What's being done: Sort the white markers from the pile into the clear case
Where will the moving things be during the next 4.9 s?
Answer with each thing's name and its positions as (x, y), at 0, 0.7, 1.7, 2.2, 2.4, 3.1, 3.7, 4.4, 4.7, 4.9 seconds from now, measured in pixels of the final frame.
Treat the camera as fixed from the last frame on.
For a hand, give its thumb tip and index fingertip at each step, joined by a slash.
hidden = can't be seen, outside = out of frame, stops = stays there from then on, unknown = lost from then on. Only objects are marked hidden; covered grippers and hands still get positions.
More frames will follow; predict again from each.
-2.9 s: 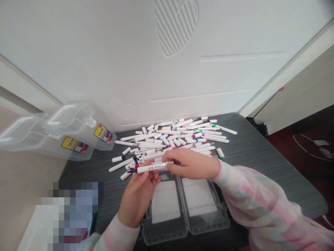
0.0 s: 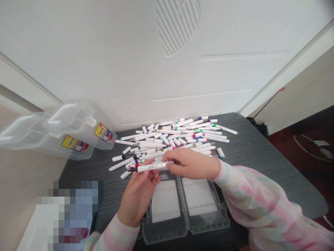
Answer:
white marker with dark tip: (154, 167) (154, 167) (154, 167) (154, 167) (154, 167) (154, 167) (168, 138) (196, 137) (198, 139) (200, 140)
left hand: (150, 170)/(151, 159) (150, 169)/(151, 160) (149, 169)/(151, 160) (149, 169)/(151, 160) (150, 169)/(151, 160) (149, 169)/(151, 159) (139, 170)/(145, 161) (113, 135)/(115, 137) (124, 145)/(124, 149) (125, 151)/(126, 151)
right hand: (168, 166)/(165, 168) (169, 166)/(165, 168) (169, 166)/(165, 168) (168, 166)/(164, 168) (168, 166)/(164, 167) (168, 168)/(164, 170) (181, 148)/(177, 151) (201, 151)/(202, 158) (203, 150)/(200, 153) (204, 150)/(202, 155)

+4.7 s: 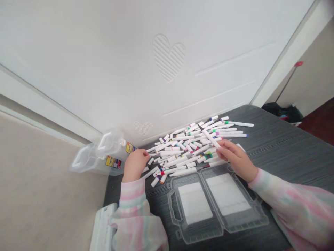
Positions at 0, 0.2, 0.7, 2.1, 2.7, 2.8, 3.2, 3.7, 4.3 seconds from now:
white marker cap with grey end: hidden hidden hidden hidden hidden hidden (156, 159) (156, 154) (143, 177)
left hand: (148, 157)/(149, 160) (150, 161)/(151, 162) (149, 162)/(151, 162) (154, 160)/(157, 162) (152, 160)/(155, 162) (152, 160)/(154, 161) (154, 162)/(155, 161) (157, 158)/(157, 156) (143, 186)/(143, 176)

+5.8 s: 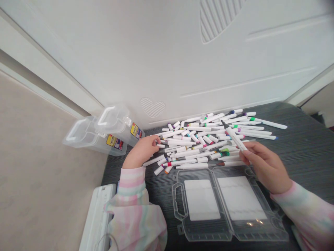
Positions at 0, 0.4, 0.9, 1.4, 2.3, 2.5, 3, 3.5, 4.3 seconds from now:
left hand: (157, 147)/(160, 146) (161, 134)/(164, 131) (169, 135)/(167, 130) (166, 134)/(164, 134) (166, 135)/(163, 133) (166, 135)/(163, 133) (162, 130)/(163, 128) (163, 134)/(166, 131) (161, 138)/(163, 134)

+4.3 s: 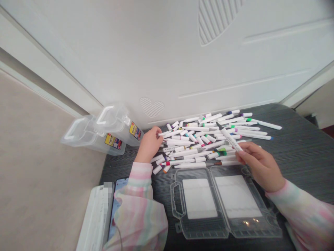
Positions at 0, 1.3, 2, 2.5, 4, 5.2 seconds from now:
left hand: (160, 137)/(162, 134) (176, 141)/(180, 140) (173, 143)/(174, 138) (177, 163)/(180, 152) (164, 145)/(166, 144) (186, 154)/(191, 144)

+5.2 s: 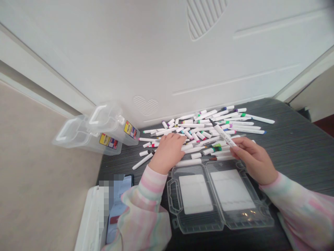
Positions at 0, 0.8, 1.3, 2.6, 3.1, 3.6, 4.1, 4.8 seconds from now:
white marker with dark tip: (225, 137) (225, 137) (225, 137) (224, 138) (224, 138) (221, 142) (218, 145) (206, 140)
left hand: (182, 151)/(187, 141) (172, 147)/(181, 139) (182, 148)/(183, 139) (197, 146)/(196, 142) (200, 146)/(199, 142) (214, 151)/(214, 141) (219, 149)/(216, 149) (205, 139)/(206, 140)
right hand: (231, 148)/(227, 147) (231, 148)/(228, 147) (231, 148)/(227, 147) (230, 148)/(227, 148) (230, 149)/(226, 148) (229, 152)/(223, 151) (226, 155)/(219, 153) (227, 155)/(219, 152)

